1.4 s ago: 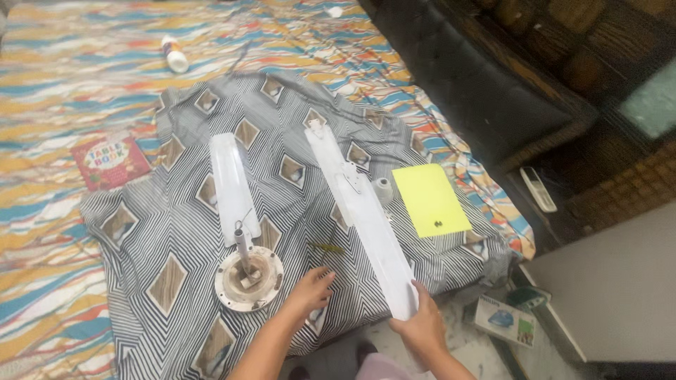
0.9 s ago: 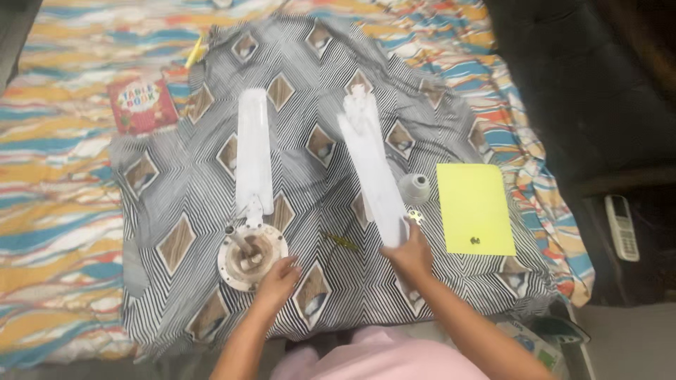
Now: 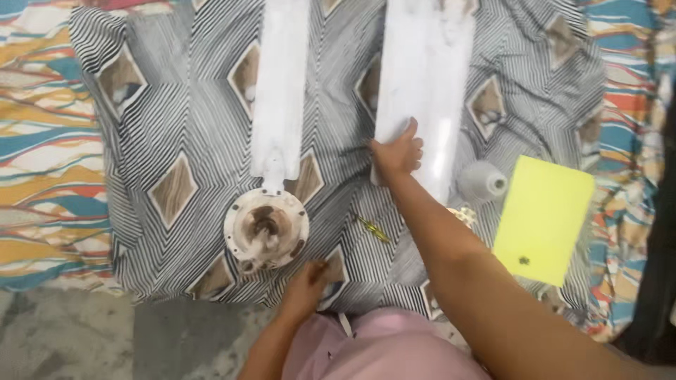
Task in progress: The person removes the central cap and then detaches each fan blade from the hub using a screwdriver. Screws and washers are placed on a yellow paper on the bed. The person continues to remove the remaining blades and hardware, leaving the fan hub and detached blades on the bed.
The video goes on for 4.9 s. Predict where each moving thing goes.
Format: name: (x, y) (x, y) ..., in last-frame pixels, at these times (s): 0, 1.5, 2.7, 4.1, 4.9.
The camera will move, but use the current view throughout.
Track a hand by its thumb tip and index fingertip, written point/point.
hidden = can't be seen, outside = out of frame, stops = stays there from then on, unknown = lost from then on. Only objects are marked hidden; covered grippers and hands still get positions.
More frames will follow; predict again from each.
white fan blade: (404, 79) (422, 87) stops
left hand: (325, 279)/(322, 264) (302, 319)/(298, 307) (381, 340)/(385, 303) outside outside
right hand: (371, 148)/(416, 125) (348, 236)/(345, 231) (393, 369)/(402, 353) outside outside

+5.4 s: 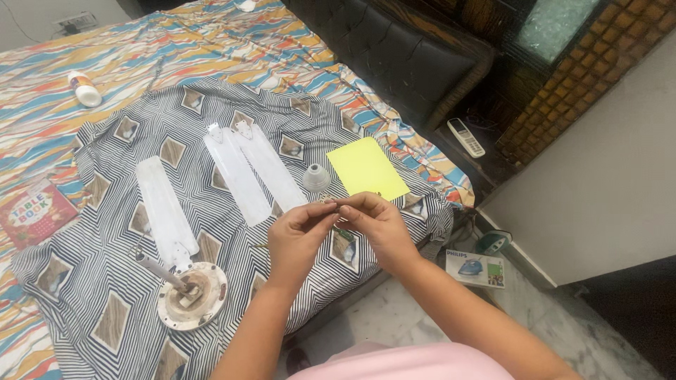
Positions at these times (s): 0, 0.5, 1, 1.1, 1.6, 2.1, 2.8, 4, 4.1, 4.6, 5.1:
small dark screw: (337, 207) (333, 211) (332, 239) (345, 232) (397, 213) (391, 217) hidden hidden hidden hidden hidden
left hand: (333, 217)/(331, 206) (330, 220)/(324, 199) (331, 245)/(333, 220) (330, 244)/(330, 221) (313, 238)/(312, 230) (326, 244)/(322, 243) (323, 267)/(320, 265) outside outside (200, 357)/(196, 349) (203, 343)/(201, 336)
right hand: (345, 210)/(339, 207) (343, 218)/(334, 207) (343, 245)/(337, 239) (354, 238)/(349, 230) (397, 216)/(398, 212) (393, 218)/(392, 217) (401, 230)/(402, 226) (300, 279)/(298, 277) (291, 280)/(289, 278) (239, 301)/(244, 299) (227, 305)/(239, 304)

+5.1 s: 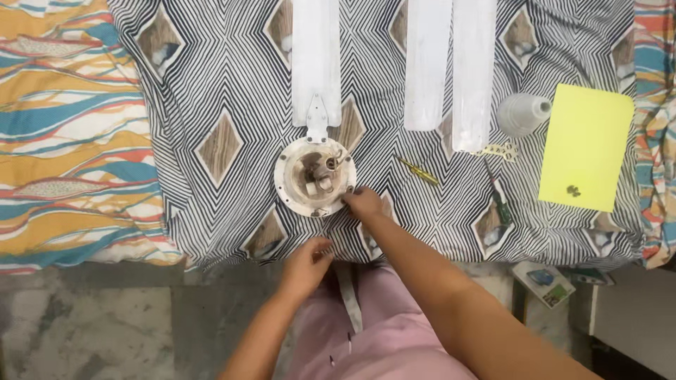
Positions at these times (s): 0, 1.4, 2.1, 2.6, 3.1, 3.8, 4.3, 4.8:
fan hub with rod and attached blade: (316, 176) (316, 176) (316, 176) (316, 176) (316, 176) (342, 188) (329, 175) (326, 211)
small oblong metal clip: (346, 194) hidden (582, 203) (602, 201) stops
left hand: (330, 255)/(328, 242) (473, 240)/(475, 227) (518, 234)/(517, 224) (480, 250)/(482, 238) (436, 252)/(437, 230) (361, 203)/(339, 175) (353, 150)/(348, 154) (331, 210)/(322, 226)
right hand: (344, 196)/(352, 197) (532, 235)/(528, 234) (562, 208)/(560, 206) (548, 230)/(548, 225) (439, 231)/(435, 223) (418, 217)/(414, 211) (425, 192)/(422, 185) (396, 134)/(396, 139)

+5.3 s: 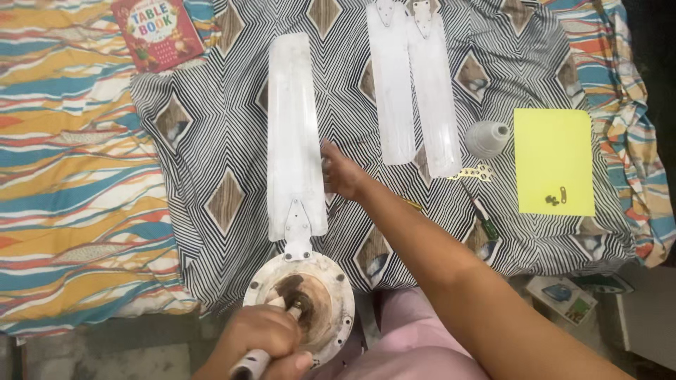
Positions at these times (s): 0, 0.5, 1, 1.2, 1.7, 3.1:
fan hub with rod and attached blade: (299, 307) (296, 276) (302, 216) (302, 214) (300, 206) (288, 236)
small yellow screwdriver: (412, 204) (412, 204) (412, 204) (412, 204) (412, 204) (386, 216)
left hand: (311, 357)/(273, 355) (272, 295)/(270, 306) (289, 209)/(284, 221) (298, 209)/(293, 218) (297, 196)/(300, 203) (317, 300)/(303, 287)
right hand: (326, 142)/(319, 153) (378, 164)/(381, 154) (410, 234)/(413, 224) (405, 247)/(402, 244) (406, 205)/(411, 198) (398, 222)/(400, 225)

